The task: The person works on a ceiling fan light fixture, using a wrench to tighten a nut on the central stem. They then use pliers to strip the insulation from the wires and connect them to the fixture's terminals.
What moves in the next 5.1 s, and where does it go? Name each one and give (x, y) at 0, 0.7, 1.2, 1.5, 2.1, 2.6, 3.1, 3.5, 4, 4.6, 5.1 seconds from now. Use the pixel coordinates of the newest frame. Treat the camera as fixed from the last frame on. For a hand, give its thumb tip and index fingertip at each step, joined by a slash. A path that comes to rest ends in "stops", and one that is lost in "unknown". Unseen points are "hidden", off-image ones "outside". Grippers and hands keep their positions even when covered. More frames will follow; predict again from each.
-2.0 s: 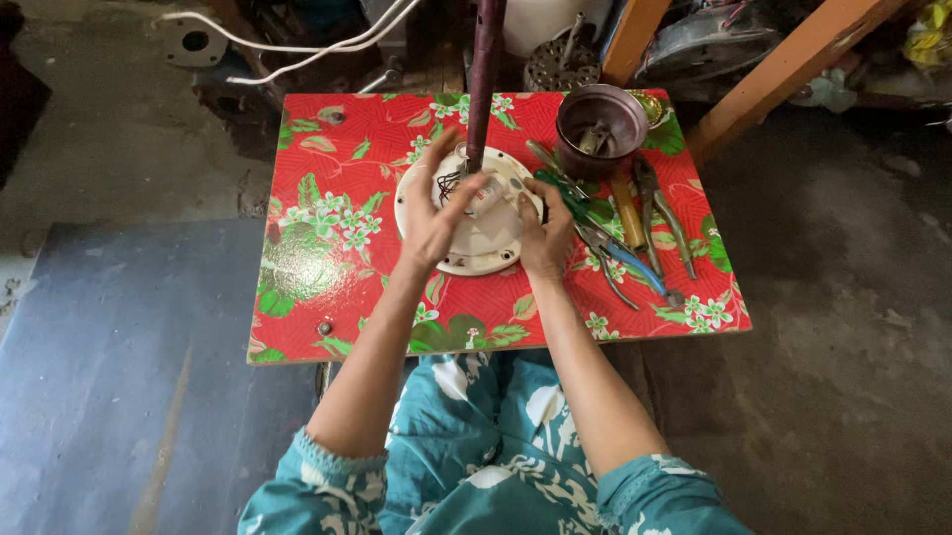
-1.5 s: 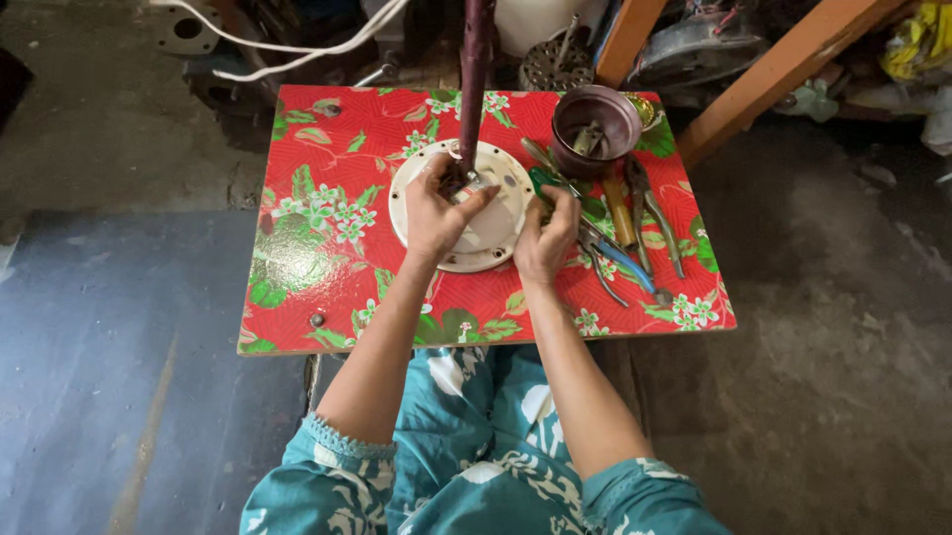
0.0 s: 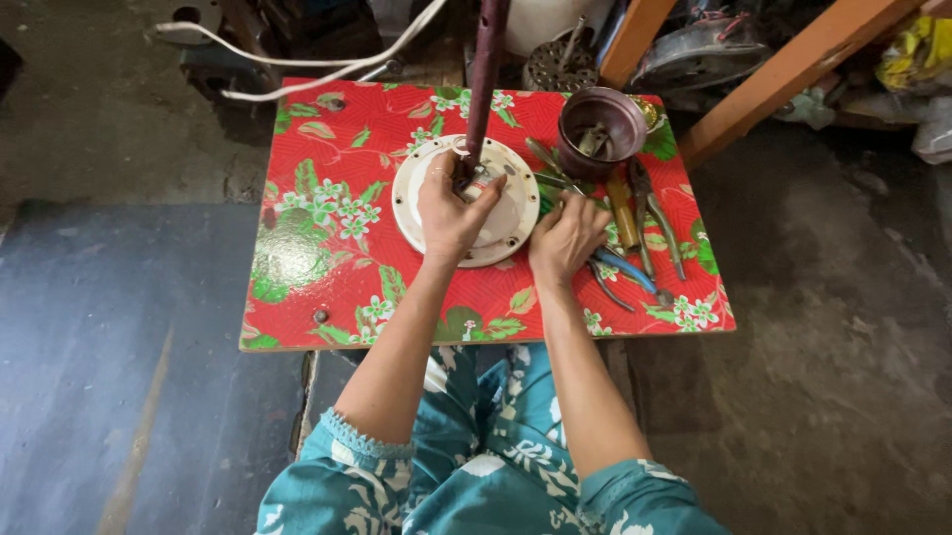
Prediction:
maroon plastic canopy cup: (599, 131) (599, 131) (562, 109) (539, 111) (571, 92) (589, 114) (592, 123) stops
right hand: (553, 214)/(558, 200) (551, 185)/(544, 176) (559, 197)/(560, 185) (520, 124)/(547, 56) (561, 138)/(570, 131) (585, 157)/(596, 141) (587, 175)/(596, 142) (559, 183)/(564, 174) (548, 191)/(545, 183) (554, 204)/(554, 192) (576, 209)/(575, 204)

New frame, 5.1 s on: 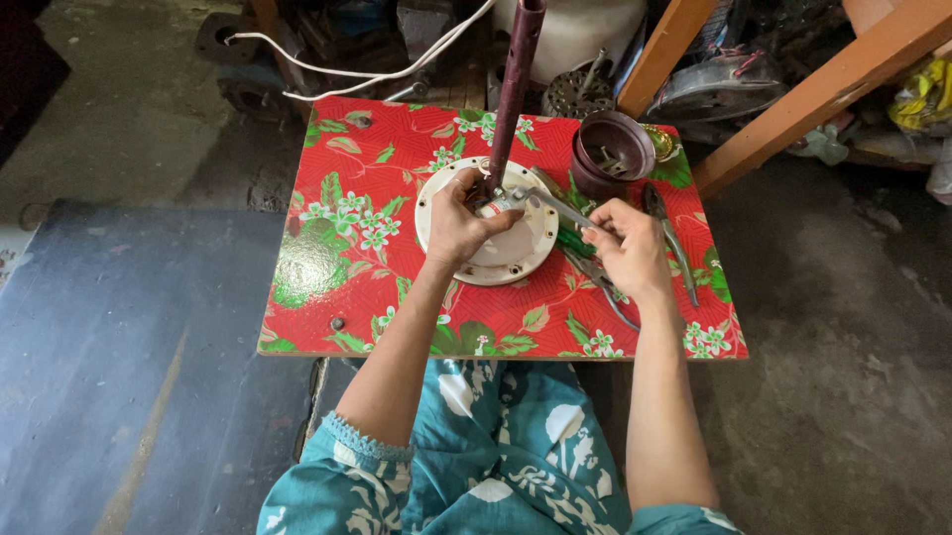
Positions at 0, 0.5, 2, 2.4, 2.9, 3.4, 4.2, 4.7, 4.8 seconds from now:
silver offset ring wrench: (582, 220) (587, 204) (558, 160) (588, 204) (573, 214) (585, 185) (600, 171) (597, 181) (597, 178)
right hand: (591, 230)/(590, 226) (578, 204)/(581, 193) (523, 171)/(526, 173) (562, 202)/(567, 194) (540, 208)/(553, 206) (551, 194)/(553, 197) (562, 167)/(582, 172) (626, 161)/(624, 157) (633, 158)/(632, 157)

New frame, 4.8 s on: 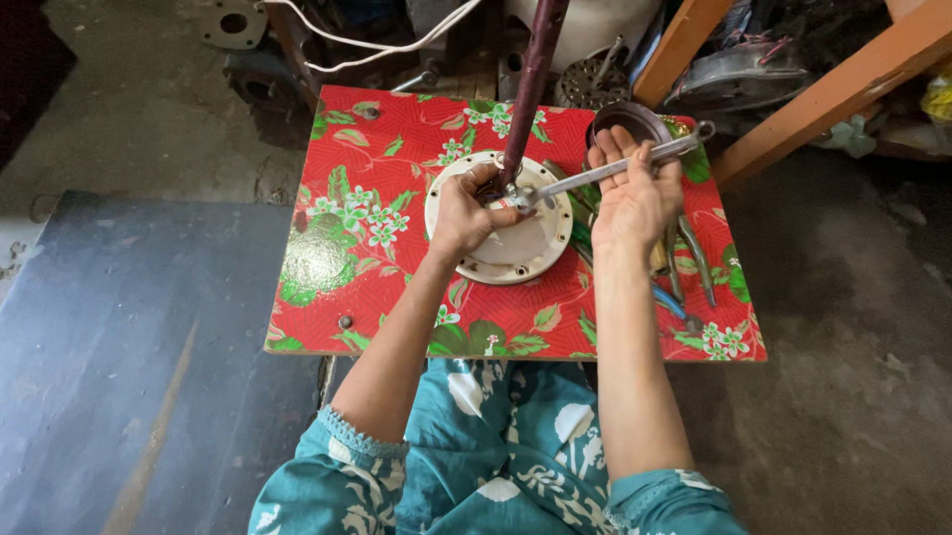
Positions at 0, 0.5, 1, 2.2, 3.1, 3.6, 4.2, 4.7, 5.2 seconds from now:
silver offset ring wrench: (611, 168) (613, 168) (628, 163) (601, 188) (601, 195) (590, 124) (521, 175) (611, 188) (599, 203)
right hand: (649, 147)/(649, 145) (626, 144)/(657, 135) (646, 142)/(648, 142) (635, 171)/(630, 175) (566, 196)/(574, 189) (533, 177)/(542, 167) (518, 195)/(516, 189) (584, 189)/(586, 183) (568, 202)/(577, 194)

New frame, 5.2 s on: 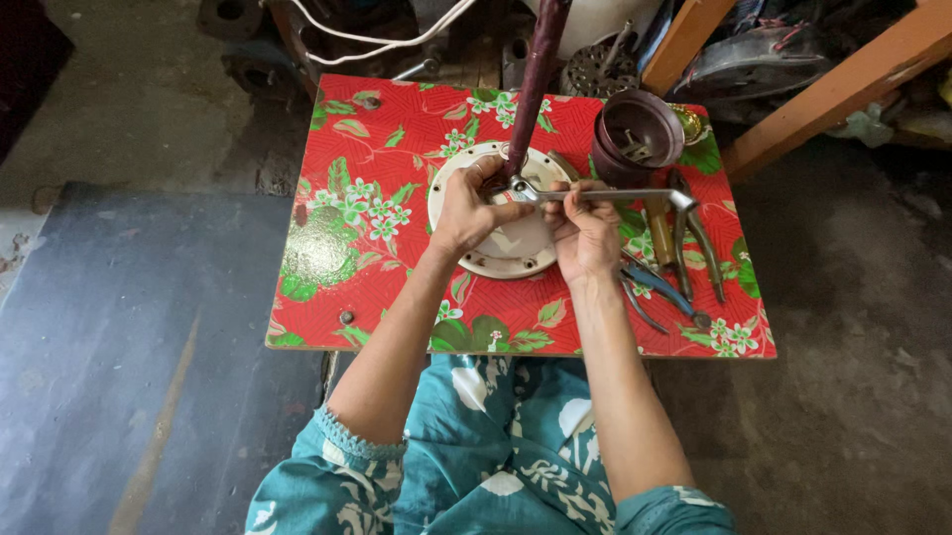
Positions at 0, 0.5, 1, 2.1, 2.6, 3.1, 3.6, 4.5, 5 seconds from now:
silver offset ring wrench: (602, 195) (594, 181) (599, 183) (597, 175) (580, 126) (493, 250) (517, 254) (661, 159) (616, 172)
left hand: (531, 209)/(520, 164) (528, 210)/(520, 167) (536, 208)/(525, 166) (515, 38)/(538, 97) (526, 29)/(541, 105) (526, 36)/(538, 99) (524, 30)/(538, 94) (514, 25)/(530, 102) (502, 53)/(529, 122)
right hand: (570, 193)/(579, 185) (568, 185)/(573, 180) (572, 186)/(576, 183) (654, 155)/(614, 168) (620, 112)/(571, 162) (444, 316)/(476, 275) (461, 310)/(489, 302) (685, 131)/(666, 141) (636, 145)/(631, 146)

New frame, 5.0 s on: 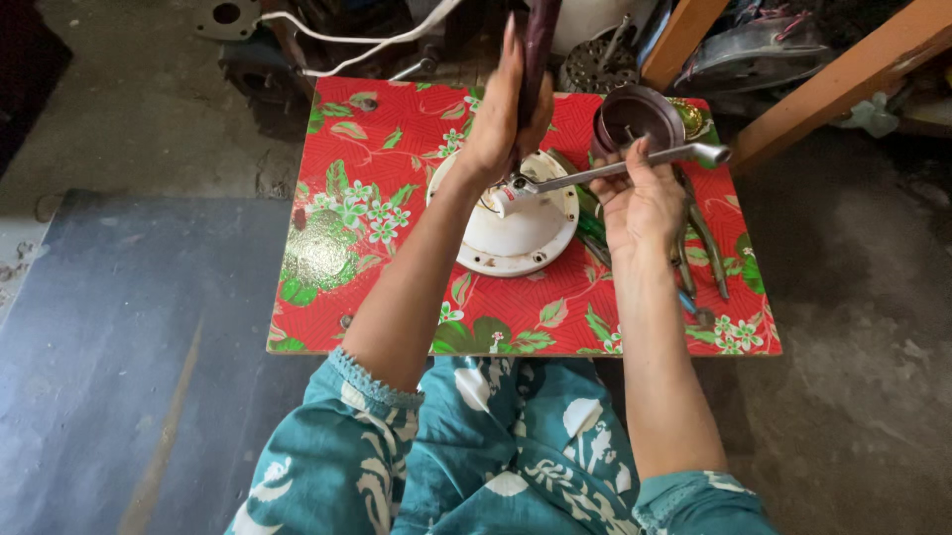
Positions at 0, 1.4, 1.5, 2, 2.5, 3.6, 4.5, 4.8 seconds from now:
silver offset ring wrench: (617, 168) (475, 238) (474, 238) (508, 252) (502, 253) (616, 176) (588, 214) (588, 215)
left hand: (499, 51)/(528, 119) (517, 51)/(527, 112) (517, 53)/(527, 111) (519, 55)/(529, 111) (517, 55)/(525, 111) (512, 59)/(523, 113) (506, 47)/(524, 114) (508, 47)/(525, 112)
right hand: (638, 140)/(632, 142) (480, 254)/(472, 248) (466, 265)/(461, 252) (495, 318)/(477, 297) (486, 303)/(474, 289) (638, 156)/(639, 155) (546, 206)/(543, 191) (544, 201)/(540, 189)

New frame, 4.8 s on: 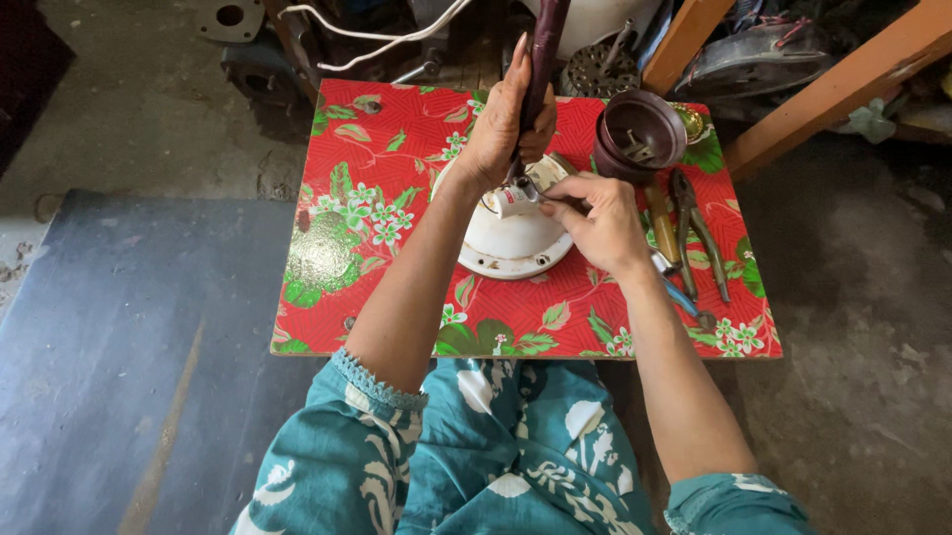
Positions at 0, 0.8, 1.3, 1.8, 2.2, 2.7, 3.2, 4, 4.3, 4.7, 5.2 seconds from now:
silver offset ring wrench: (592, 221) (577, 228) (623, 152) (593, 214) (594, 214) (560, 238) (615, 159) (585, 224) (580, 228) (571, 228) (628, 154)
right hand: (548, 208)/(545, 196) (545, 213)/(541, 207) (548, 206)/(547, 213) (541, 204)/(543, 195) (555, 205)/(550, 197) (531, 209)/(538, 215) (541, 205)/(542, 212) (548, 207)/(552, 206) (548, 208)/(548, 205) (540, 206)/(547, 209) (563, 186)/(561, 187)

